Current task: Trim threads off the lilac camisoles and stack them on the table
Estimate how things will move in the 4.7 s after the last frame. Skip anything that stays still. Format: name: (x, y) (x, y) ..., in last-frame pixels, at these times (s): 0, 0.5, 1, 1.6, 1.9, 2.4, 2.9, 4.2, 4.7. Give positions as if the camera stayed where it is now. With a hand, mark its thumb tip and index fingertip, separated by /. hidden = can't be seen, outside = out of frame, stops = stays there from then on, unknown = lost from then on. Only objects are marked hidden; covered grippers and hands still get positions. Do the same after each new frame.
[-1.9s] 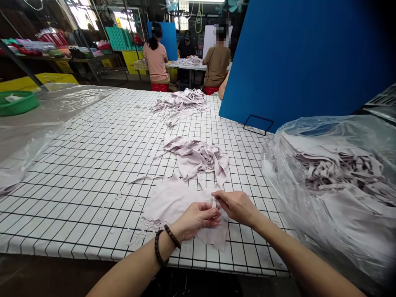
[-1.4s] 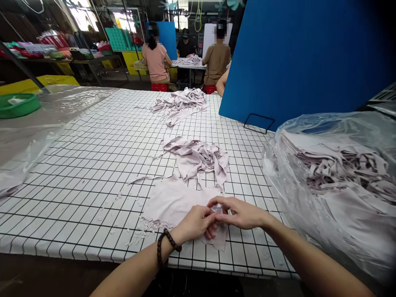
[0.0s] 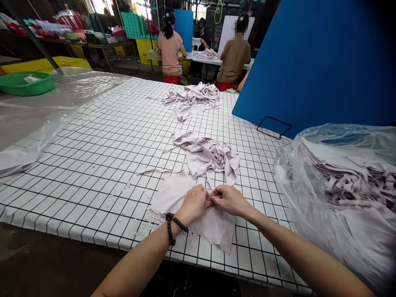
left hand: (214, 202)/(208, 200) (214, 200)/(207, 202) (193, 200)/(192, 195) (182, 199)/(179, 183) (183, 200)/(181, 183) (179, 182)/(183, 177) (183, 186)/(186, 178) (186, 190)/(181, 189) (186, 189)/(180, 190)
right hand: (213, 197)/(213, 200) (218, 201)/(217, 202) (218, 176)/(210, 174) (165, 150)/(168, 148) (198, 135)/(199, 134) (193, 143)/(189, 142) (210, 129)/(209, 131) (184, 184)/(186, 188) (183, 184)/(186, 188)

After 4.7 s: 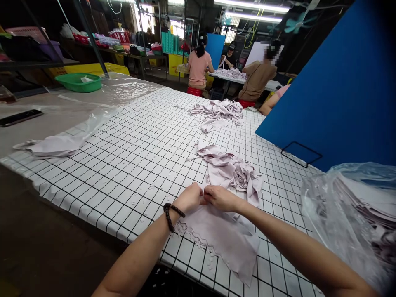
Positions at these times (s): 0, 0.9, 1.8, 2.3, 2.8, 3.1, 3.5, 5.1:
lilac camisole: (222, 173) (222, 173) (222, 173) (222, 173) (222, 173) (226, 168) (212, 175) (225, 160)
left hand: (209, 202)/(202, 201) (208, 202)/(201, 201) (205, 203)/(204, 190) (186, 202)/(182, 196) (194, 199)/(189, 186) (229, 178)/(219, 165) (206, 161)/(203, 163) (215, 148)/(218, 144)
right hand: (207, 196)/(209, 201) (208, 196)/(210, 200) (219, 193)/(207, 186) (257, 248)/(255, 237) (248, 191)/(250, 191) (229, 155)/(227, 160) (225, 170)/(229, 169) (261, 162)/(261, 163)

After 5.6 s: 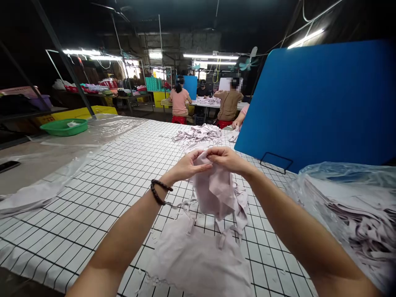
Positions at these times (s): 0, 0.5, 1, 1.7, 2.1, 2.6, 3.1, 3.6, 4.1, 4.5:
lilac camisole: (212, 188) (207, 191) (190, 180) (193, 177) (195, 178) (197, 168) (216, 184) (227, 171) (229, 148) (202, 247)
left hand: (208, 164)/(209, 155) (213, 169)/(207, 172) unknown
right hand: (208, 158)/(203, 159) (208, 160)/(209, 161) (213, 199)/(210, 198) (230, 167)/(231, 169) (227, 174)/(230, 166) (206, 164)/(200, 148) (216, 157)/(214, 155) unknown

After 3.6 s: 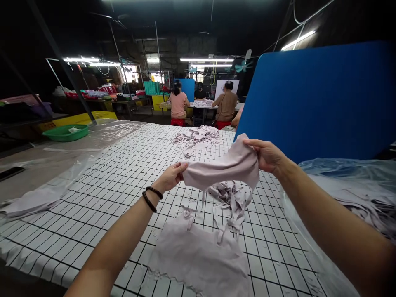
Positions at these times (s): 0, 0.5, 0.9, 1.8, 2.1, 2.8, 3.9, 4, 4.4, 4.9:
lilac camisole: (223, 169) (223, 147) (201, 242) (202, 261) (202, 259) (201, 259) (206, 259) stops
left hand: (187, 164)/(188, 165) (187, 140)/(187, 143) (164, 235)/(169, 232) (215, 265)/(227, 261) (222, 256)/(230, 249) (222, 258)/(230, 249) (216, 202)/(217, 202) (228, 213)/(226, 199) (234, 224)/(229, 215) (231, 223)/(232, 232)

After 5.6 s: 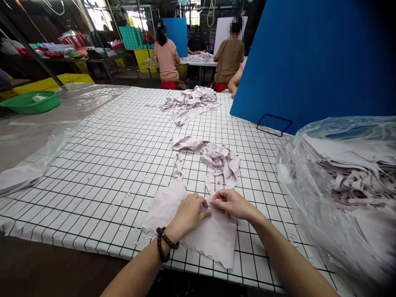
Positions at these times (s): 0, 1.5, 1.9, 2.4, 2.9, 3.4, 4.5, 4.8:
left hand: (210, 214)/(206, 208) (212, 211)/(206, 212) (210, 215)/(205, 207) (210, 214)/(211, 208) (185, 195)/(187, 192) (184, 198)/(187, 193) (173, 185)/(176, 182) (169, 188)/(171, 185)
right hand: (214, 202)/(214, 206) (215, 210)/(214, 211) (224, 180)/(219, 180) (218, 175)/(215, 168) (183, 175)/(184, 174) (181, 159)/(183, 163) (181, 176)/(172, 168) (178, 180)/(177, 176)

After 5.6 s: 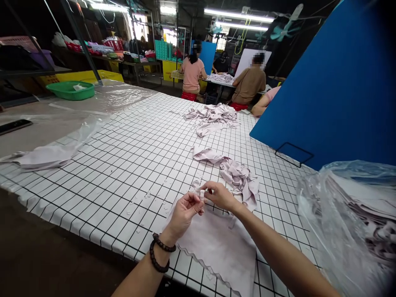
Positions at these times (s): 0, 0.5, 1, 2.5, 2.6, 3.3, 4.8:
right hand: (206, 193)/(202, 194) (201, 190)/(198, 188) (207, 179)/(206, 181) (207, 177)/(204, 176) (207, 177)/(204, 176) (207, 177)/(206, 176) (205, 203)/(206, 203)

